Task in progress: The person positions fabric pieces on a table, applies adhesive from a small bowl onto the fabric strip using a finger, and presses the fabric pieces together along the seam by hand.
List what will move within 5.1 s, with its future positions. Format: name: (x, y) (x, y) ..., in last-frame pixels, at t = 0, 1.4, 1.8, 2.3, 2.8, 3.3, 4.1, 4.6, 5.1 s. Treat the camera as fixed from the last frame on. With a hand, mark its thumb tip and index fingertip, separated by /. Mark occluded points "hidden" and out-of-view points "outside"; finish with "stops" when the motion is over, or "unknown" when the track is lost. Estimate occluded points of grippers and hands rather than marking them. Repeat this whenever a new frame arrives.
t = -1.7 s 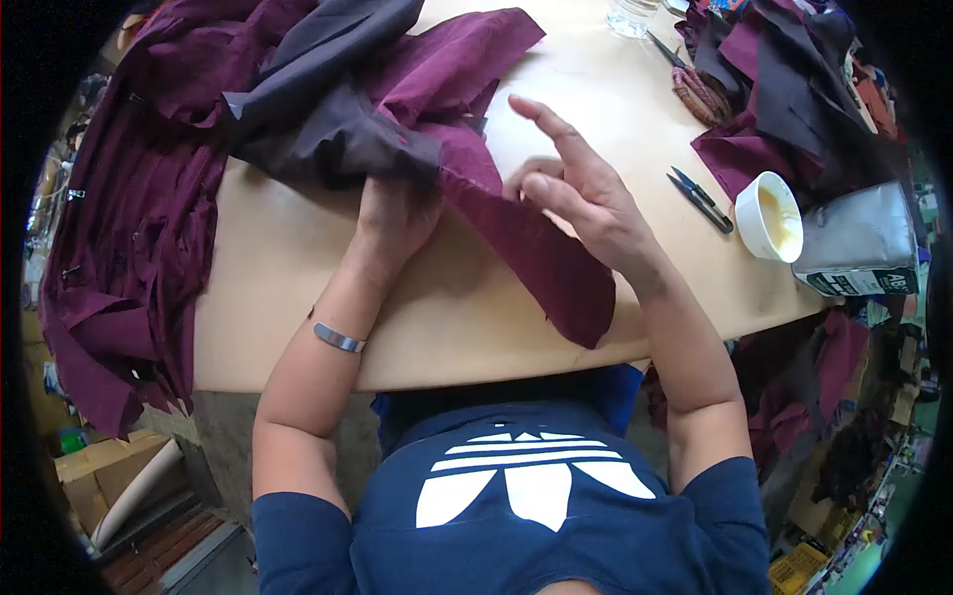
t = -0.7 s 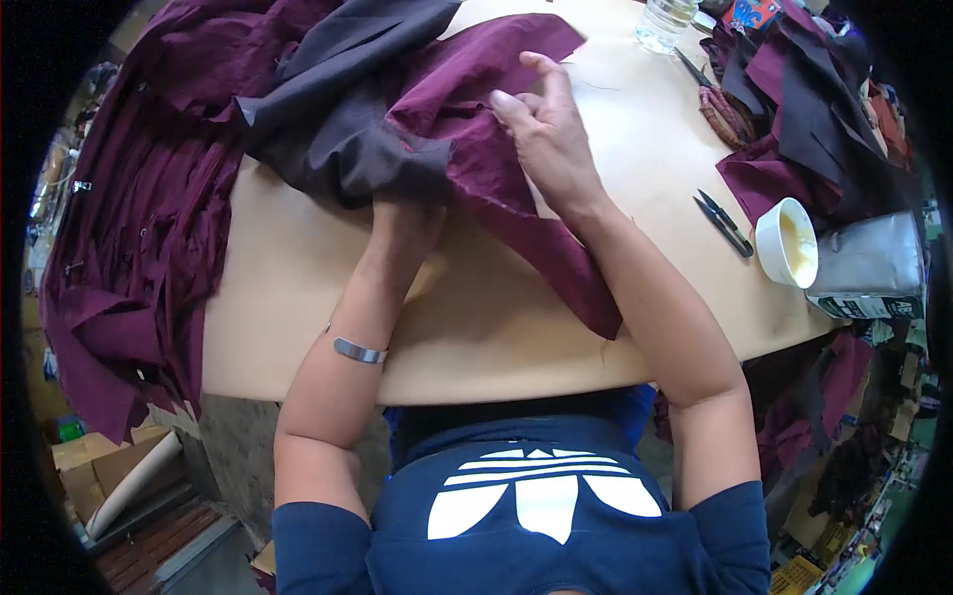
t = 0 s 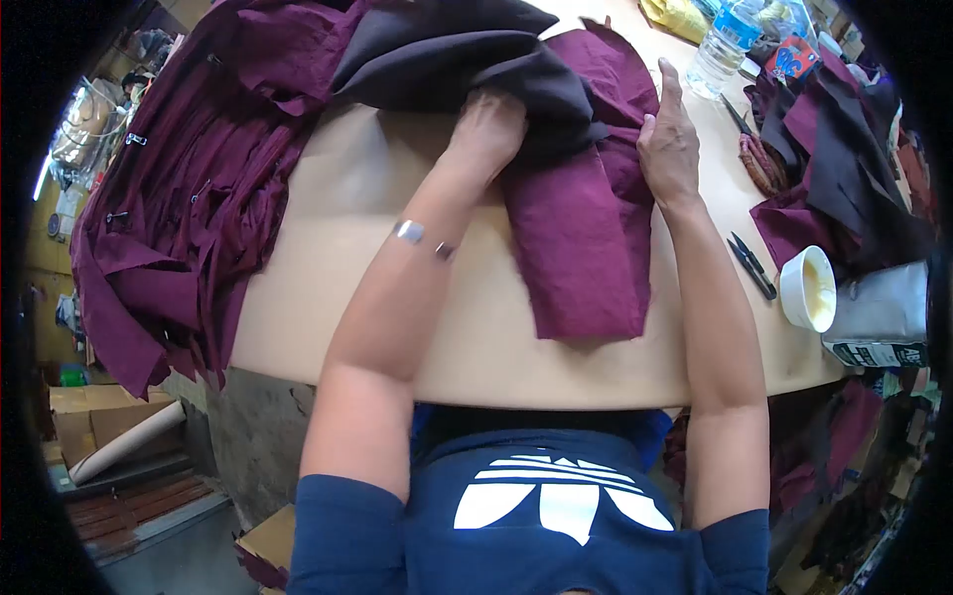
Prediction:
maroon and dark gray sewn fabric piece: (543, 134) (574, 170) (584, 185) (584, 186) (585, 189) (586, 187) (593, 195) stops
black thread snips: (753, 268) (753, 268) (739, 256) (659, 358) (727, 331) (746, 293) stops
left hand: (520, 116)/(518, 100) (596, 274)/(597, 223) (598, 276)/(595, 222) (592, 266)/(595, 222) (596, 267)/(594, 224) (592, 267)/(594, 222) (592, 302)/(602, 290) (580, 324)/(604, 303) (580, 323)/(603, 303)
right hand: (652, 116)/(667, 62) (654, 200)/(677, 143) (742, 277)/(751, 228) (672, 361)/(661, 328) (735, 359)/(728, 311) (649, 300)/(677, 236) (654, 303)/(694, 239) (658, 279)/(694, 214) (672, 297)/(693, 240)

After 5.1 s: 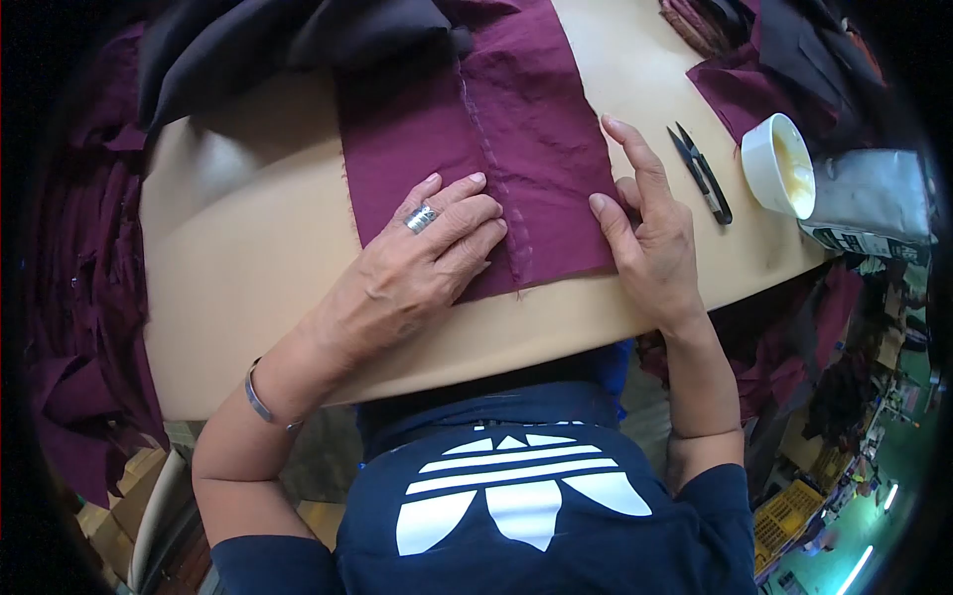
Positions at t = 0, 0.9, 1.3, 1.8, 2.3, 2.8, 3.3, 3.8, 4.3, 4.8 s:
maroon and dark gray sewn fabric piece: (439, 92) (444, 94) (450, 89) (450, 93) (458, 90) (455, 89) (457, 92) (453, 94) (465, 124) (472, 119)
left hand: (473, 261)/(496, 228) (464, 282)/(514, 248) (464, 277)/(506, 251) (450, 240)/(491, 201) (448, 221)/(498, 188) (440, 228)/(511, 204) (457, 212)/(504, 183) (459, 240)/(507, 197) (454, 225)/(491, 187) (454, 206)/(499, 166)
right hand: (597, 196)/(612, 112) (603, 211)/(606, 147) (605, 219)/(609, 140) (589, 155)/(588, 74) (591, 154)/(588, 76) (581, 120)/(577, 45) (532, 292)/(484, 257) (517, 303)/(484, 271) (528, 346)/(502, 327) (577, 104)/(588, 27)

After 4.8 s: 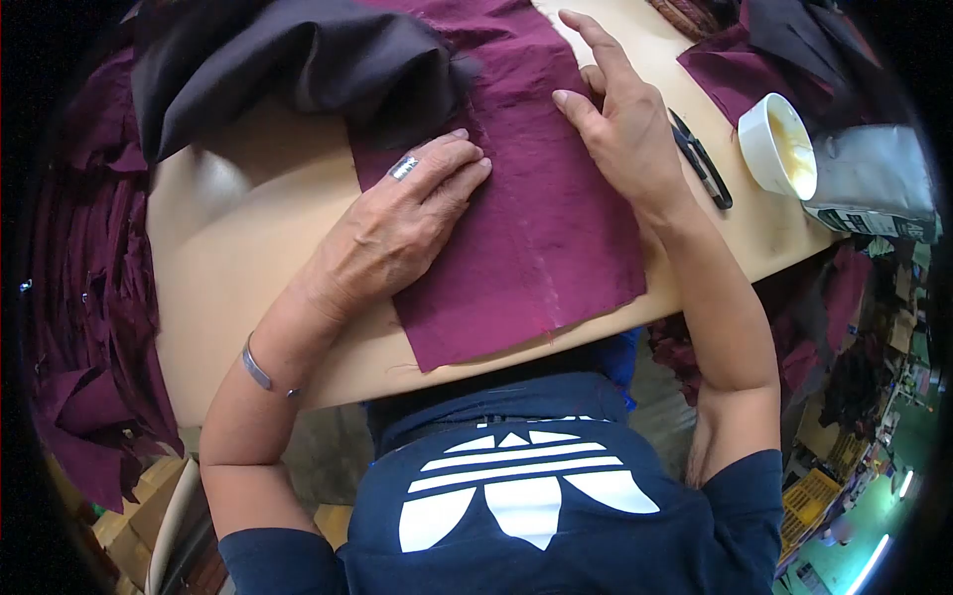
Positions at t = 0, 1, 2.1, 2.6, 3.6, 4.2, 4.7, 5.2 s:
maroon and dark gray sewn fabric piece: (459, 119) (462, 111) (462, 111) (451, 108) (439, 99) (443, 97) (437, 88) (451, 100)
left hand: (448, 206)/(488, 164) (443, 176)/(479, 150) (434, 156)/(477, 130) (430, 80)/(452, 58) (455, 23)/(415, 9) outside (453, 4)/(441, 5) (458, 75)/(444, 54)
right hand: (563, 97)/(567, 19) (565, 105)/(548, 32) (574, 77)/(561, 13) (493, 185)/(468, 154) (492, 144)/(468, 123) (485, 145)/(469, 117) (480, 125)/(458, 85) (534, 294)/(505, 244)

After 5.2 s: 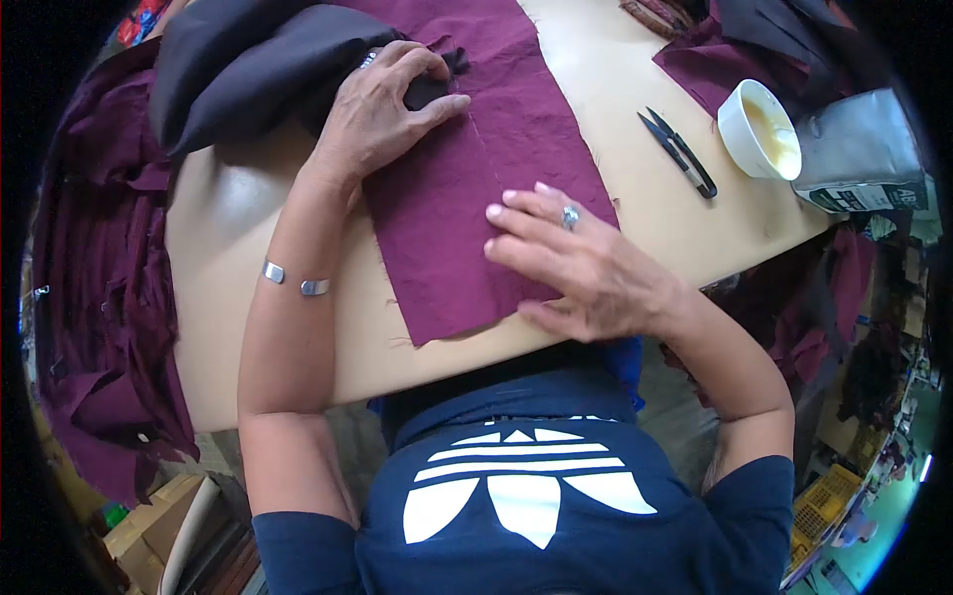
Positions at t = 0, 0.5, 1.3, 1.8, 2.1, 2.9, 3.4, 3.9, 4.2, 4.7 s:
maroon and dark gray sewn fabric piece: (444, 116) (433, 117) (439, 113) (444, 101) (432, 105) (434, 119) (431, 123) (436, 128) (434, 129) (434, 137)
left hand: (448, 93)/(435, 75) (443, 74)/(433, 62) (445, 82)/(434, 68) (437, 67)/(429, 61) (432, 62)/(427, 54) (437, 58)/(430, 49) (426, 61)/(420, 59) stops
right hand: (528, 287)/(496, 239) (497, 282)/(441, 252) (533, 319)/(500, 281) (751, 181)/(763, 137) (771, 177)/(789, 158) (477, 102)/(442, 85) (489, 152)/(457, 147) (510, 209)/(467, 189) (534, 266)/(470, 240) (519, 335)/(491, 290)

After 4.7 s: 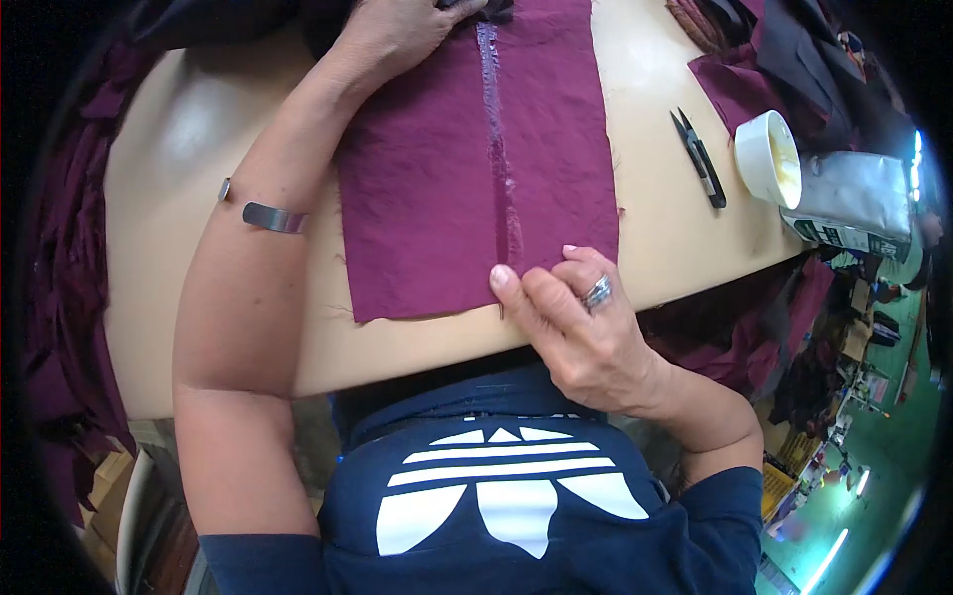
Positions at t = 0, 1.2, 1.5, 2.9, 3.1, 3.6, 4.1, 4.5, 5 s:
maroon and dark gray sewn fabric piece: (454, 82) (460, 51) (463, 54) (447, 80) (449, 81) (450, 83) (448, 78) (447, 75) (445, 63)
right hand: (531, 325)/(509, 270) (772, 200)/(790, 178) (767, 187)/(784, 171) (515, 176)/(482, 125) (511, 236)/(485, 158) (554, 391)/(504, 293) (576, 354)/(503, 247) (503, 320)/(523, 220) (529, 401)/(518, 301)

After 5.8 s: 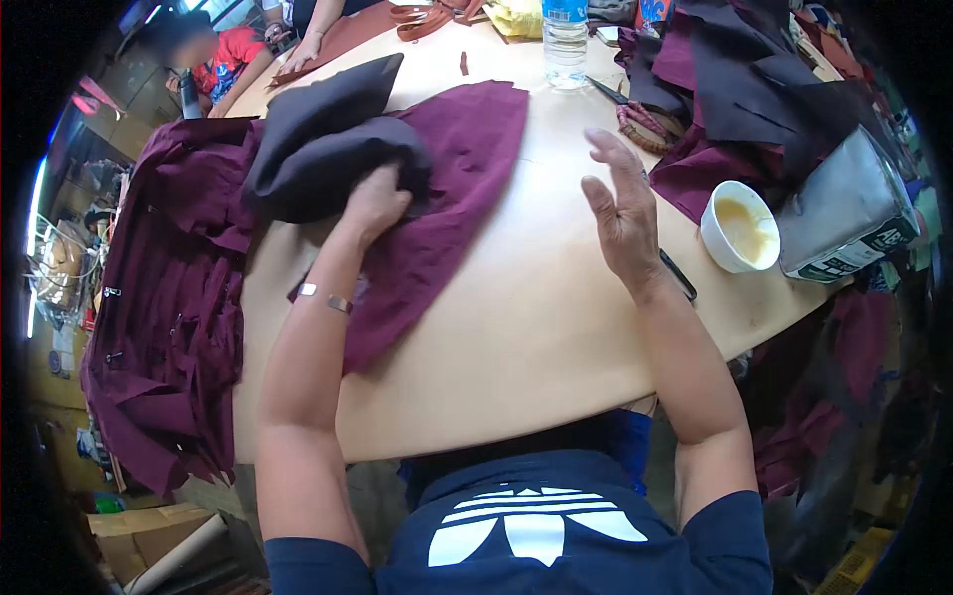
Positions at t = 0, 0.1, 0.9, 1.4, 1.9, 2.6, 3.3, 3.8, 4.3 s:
maroon and dark gray sewn fabric piece: (395, 186) (420, 191) (360, 190) (392, 238) (389, 254) (350, 267) (405, 263) (390, 247) (392, 247)
left hand: (402, 198)/(402, 168) (425, 221)/(442, 193) (386, 114)/(380, 62) (396, 292)/(406, 271) (404, 307)/(396, 284) (320, 291)/(306, 282) (425, 336)/(433, 332) (383, 332)/(391, 314) (407, 329)/(415, 323)
right hand: (583, 178)/(588, 137) (613, 167)/(623, 120) (581, 177)/(585, 135) (556, 198)/(576, 134) (517, 225)/(533, 150) (475, 175)/(448, 124) (451, 192)/(448, 133) (415, 150)/(427, 99) (511, 228)/(493, 168)

